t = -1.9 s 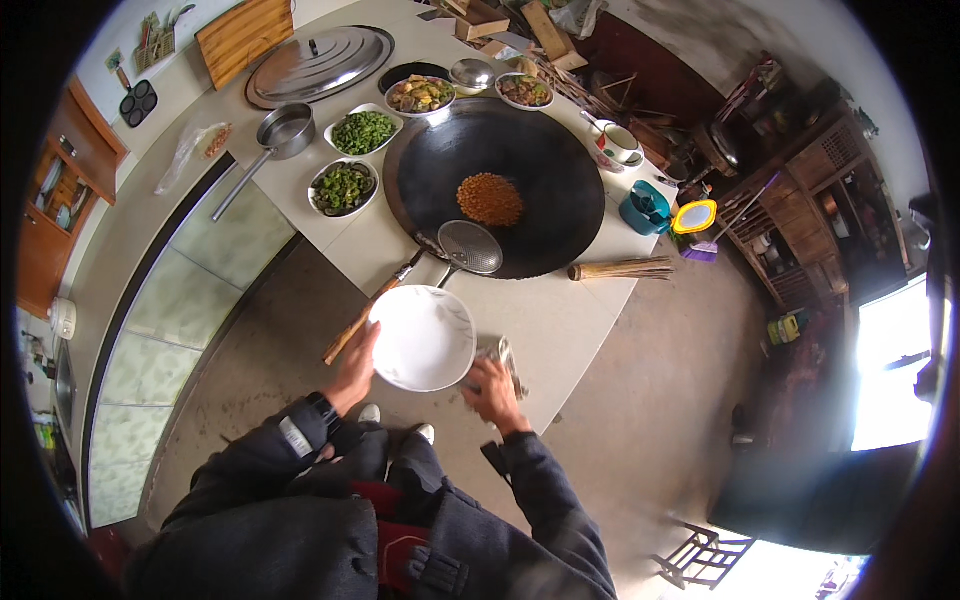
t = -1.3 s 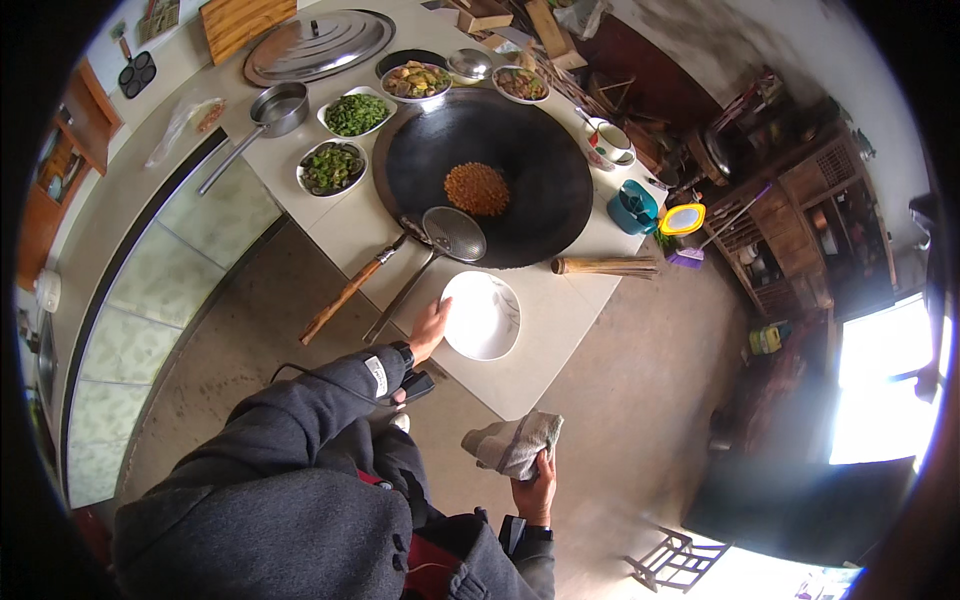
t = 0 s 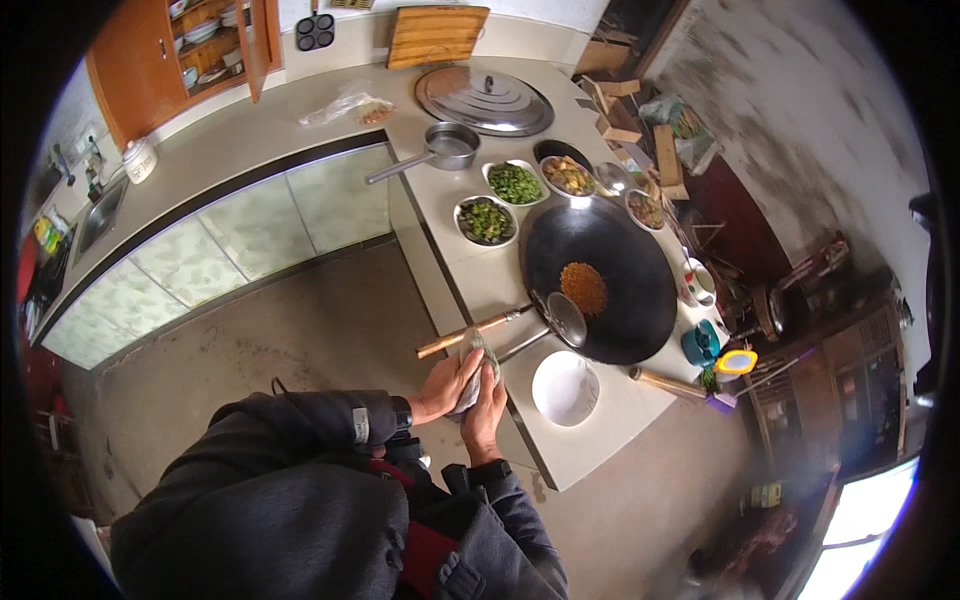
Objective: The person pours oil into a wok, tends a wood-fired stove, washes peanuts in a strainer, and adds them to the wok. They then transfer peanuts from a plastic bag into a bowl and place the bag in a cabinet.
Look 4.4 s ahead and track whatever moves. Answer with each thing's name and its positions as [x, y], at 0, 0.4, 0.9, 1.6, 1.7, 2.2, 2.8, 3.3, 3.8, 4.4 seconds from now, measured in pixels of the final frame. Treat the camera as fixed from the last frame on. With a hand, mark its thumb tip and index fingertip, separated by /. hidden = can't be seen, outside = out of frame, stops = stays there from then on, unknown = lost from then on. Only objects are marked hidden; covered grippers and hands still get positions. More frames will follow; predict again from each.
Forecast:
checked dish cloth: [474, 375] [419, 320] [484, 289] [480, 282] stops
clear plastic bag: [348, 108] [348, 108] [348, 108] [350, 105] [356, 108] [357, 106] [355, 101] [313, 182] [303, 358] [476, 458]
handful of peanuts: [375, 114] [375, 114] [375, 114] [375, 114] [378, 118] [384, 110] [340, 131] [320, 212] [300, 388] [473, 465]
left hand: [487, 358]/[489, 371] [397, 321]/[395, 288] [303, 225]/[310, 222] [316, 126]/[310, 119] [318, 124]/[312, 116] [331, 118]/[337, 124] [328, 70]/[335, 70] [291, 138]/[302, 151] [329, 235]/[328, 271] [507, 380]/[505, 400]
right hand: [492, 375]/[486, 363] [453, 317]/[446, 312] [497, 292]/[527, 282] [476, 176]/[477, 181] [447, 133]/[445, 140] [359, 106]/[364, 111] [384, 92]/[381, 92] [356, 182]/[352, 178] [290, 490]/[324, 484] [449, 543]/[494, 543]

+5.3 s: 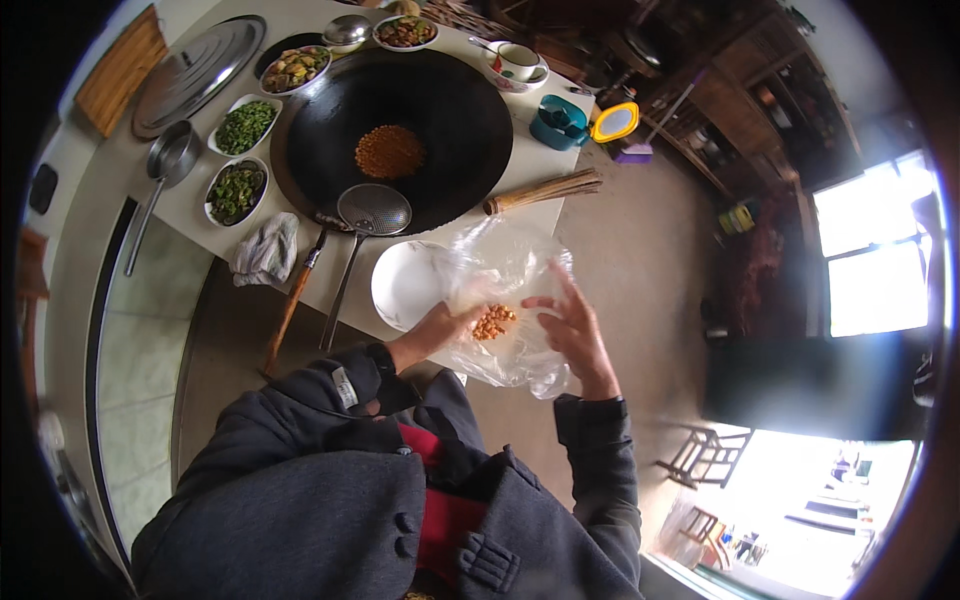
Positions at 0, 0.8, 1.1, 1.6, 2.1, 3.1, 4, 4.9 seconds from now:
clear plastic bag: [502, 307] [561, 312] [568, 319] [530, 301] [555, 309] [461, 297] [425, 280] [585, 381]
handful of peanuts: [492, 321] [541, 343] [532, 340] [517, 336] [526, 284] [419, 276] [417, 288] [417, 288]
left hand: [483, 311]/[485, 304] [560, 310]/[558, 300] [542, 293]/[550, 307] [472, 273]/[473, 293] [444, 322]/[439, 319] [425, 379]/[430, 363] [381, 353]/[395, 347] [524, 447]/[539, 437]
right hand: [542, 319]/[553, 262] [554, 309]/[533, 303] unknown

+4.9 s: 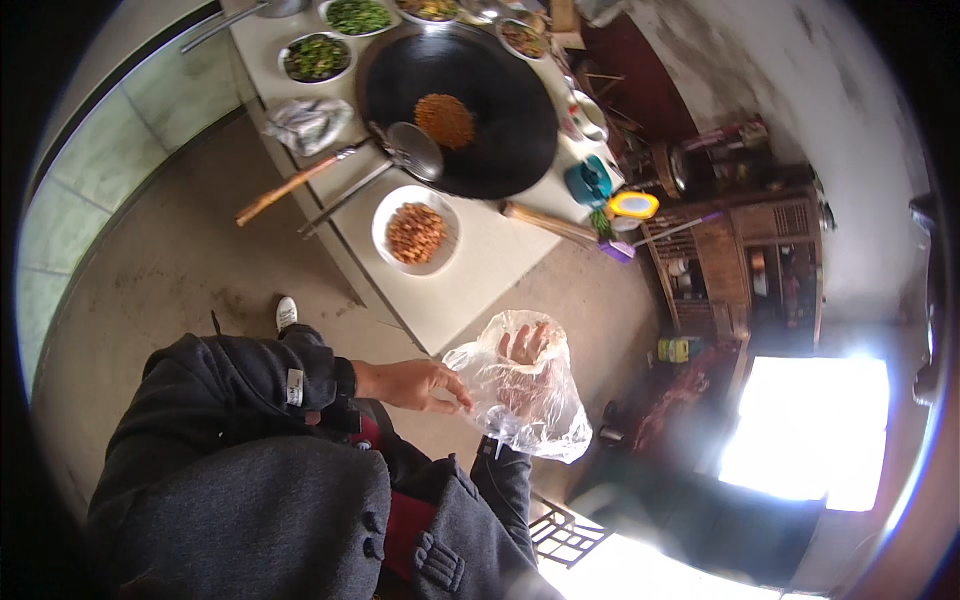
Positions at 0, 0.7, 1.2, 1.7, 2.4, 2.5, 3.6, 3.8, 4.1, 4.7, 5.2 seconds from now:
clear plastic bag: [522, 384] [581, 415] [667, 354] [650, 316] [638, 320] [632, 318] [553, 292] [569, 293] [575, 272] [514, 242] [479, 227]
left hand: [451, 413]/[468, 410] [573, 357]/[572, 359] [666, 308]/[665, 308] [675, 378]/[680, 373] [626, 346]/[622, 334] [620, 350]/[617, 336] [522, 273]/[526, 272] [538, 272]/[540, 268] [515, 275]/[489, 259] [504, 306]/[478, 271] [443, 279]/[446, 269]
right hand: [559, 364]/[549, 332] [597, 442]/[581, 427] [657, 392]/[656, 384] [652, 334]/[655, 327] [621, 334]/[626, 312] [613, 333]/[618, 311] [553, 291]/[528, 280] [581, 267]/[552, 253] [584, 235]/[558, 217] [503, 223]/[488, 202] [468, 212]/[455, 197]

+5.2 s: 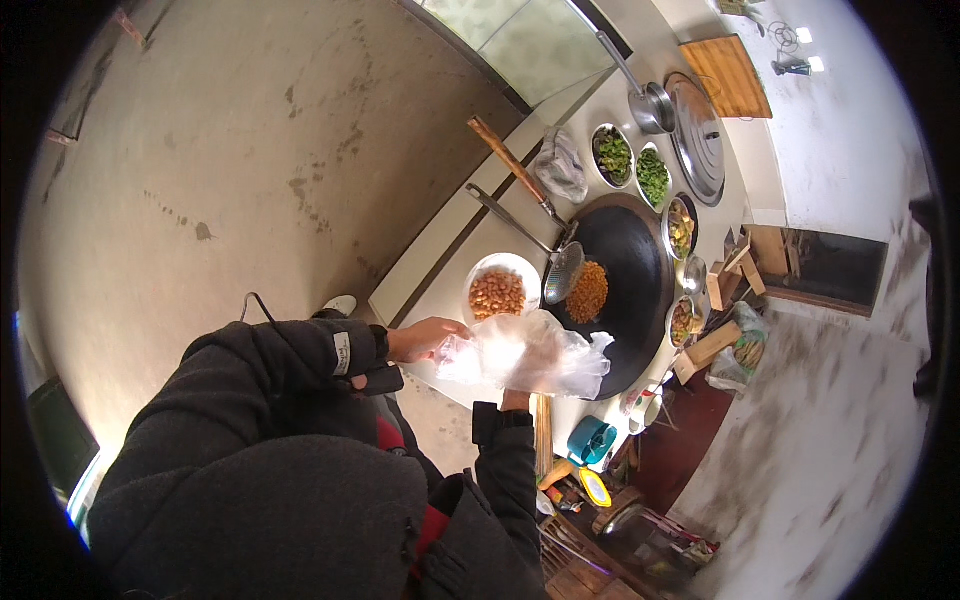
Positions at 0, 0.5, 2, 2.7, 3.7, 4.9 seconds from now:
clear plastic bag: [523, 355] [528, 329] [530, 500] [500, 590] [528, 599] outside
left hand: [465, 339]/[472, 339] [473, 344]/[482, 345] [495, 537]/[513, 534] [451, 535]/[453, 532] [515, 589]/[516, 592] outside
right hand: [531, 340]/[536, 324] [524, 322]/[536, 312] [546, 503]/[549, 480] [505, 596]/[515, 584] outside outside

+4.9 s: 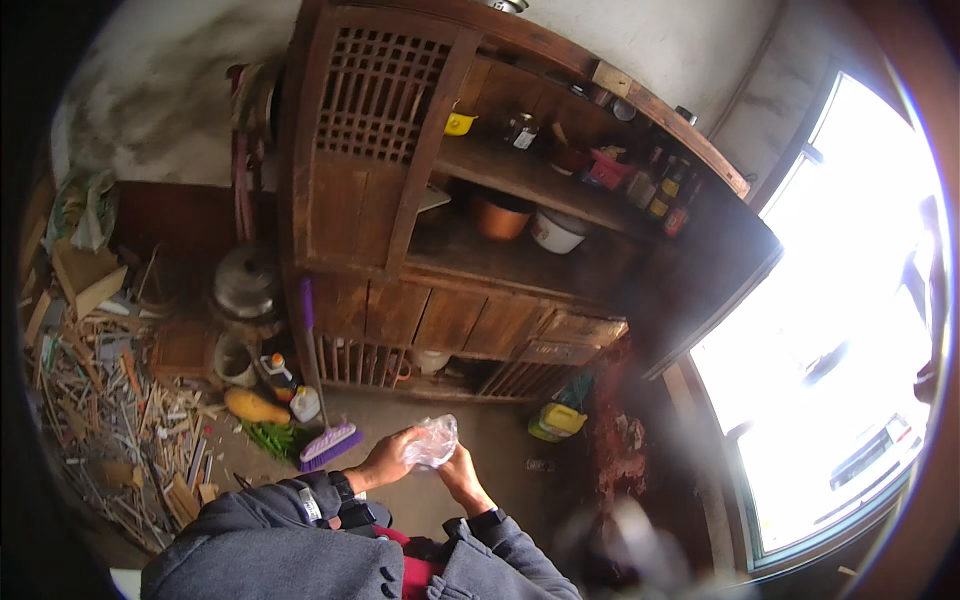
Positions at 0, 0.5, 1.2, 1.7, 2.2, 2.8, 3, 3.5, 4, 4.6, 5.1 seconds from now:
clear plastic bag: [430, 442] [418, 347] [432, 272] [414, 235] [365, 261] [331, 176] [332, 175] [334, 172] [336, 170] [334, 168] hidden
wooden lattice cabinet door: [372, 147] [372, 147] [372, 147] [372, 147] [260, 175] [251, 160] [253, 155] [253, 140] [256, 126] [292, 184] [292, 184]
left hand: [421, 455]/[429, 427] [415, 350]/[418, 338] [432, 286]/[433, 282] [400, 259]/[406, 272] [357, 320]/[319, 314] [295, 329]/[261, 319] [293, 327]/[258, 318] [294, 331]/[254, 323] [292, 322]/[251, 325] [268, 368]/[237, 363] [239, 453]/[230, 443]
right hand: [423, 452]/[429, 430] [429, 350]/[425, 333] [445, 293]/[440, 271] [424, 243]/[419, 231] [379, 263]/[368, 254] [330, 181]/[338, 171] [329, 167]/[336, 157] [321, 174]/[325, 166] [323, 186]/[324, 179] [330, 179]/[332, 168] [369, 274]/[366, 282]

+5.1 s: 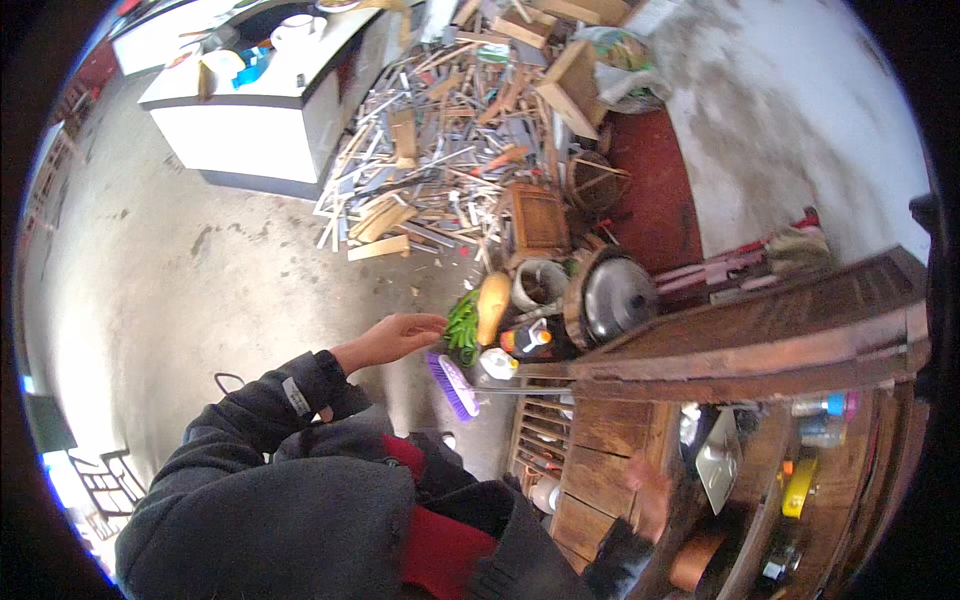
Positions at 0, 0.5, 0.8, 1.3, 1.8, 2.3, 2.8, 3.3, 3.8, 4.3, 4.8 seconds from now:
left hand: [435, 338]/[446, 322] [314, 274]/[327, 269] [286, 234]/[297, 234] [410, 148]/[415, 153] [395, 142]/[396, 147] [457, 72]/[457, 78] [461, 88]/[463, 99] [464, 111]/[466, 127] [490, 103]/[484, 103] [468, 64]/[466, 66] [419, 46]/[411, 42]
right hand: [643, 467]/[634, 463] [440, 287]/[431, 288] [471, 171]/[451, 173] [508, 177]/[501, 181] [559, 166]/[553, 171] [527, 95]/[521, 99] [480, 80]/[474, 75] [473, 130]/[468, 127] [480, 104]/[470, 108] [473, 62]/[465, 61] [393, 53]/[385, 59]

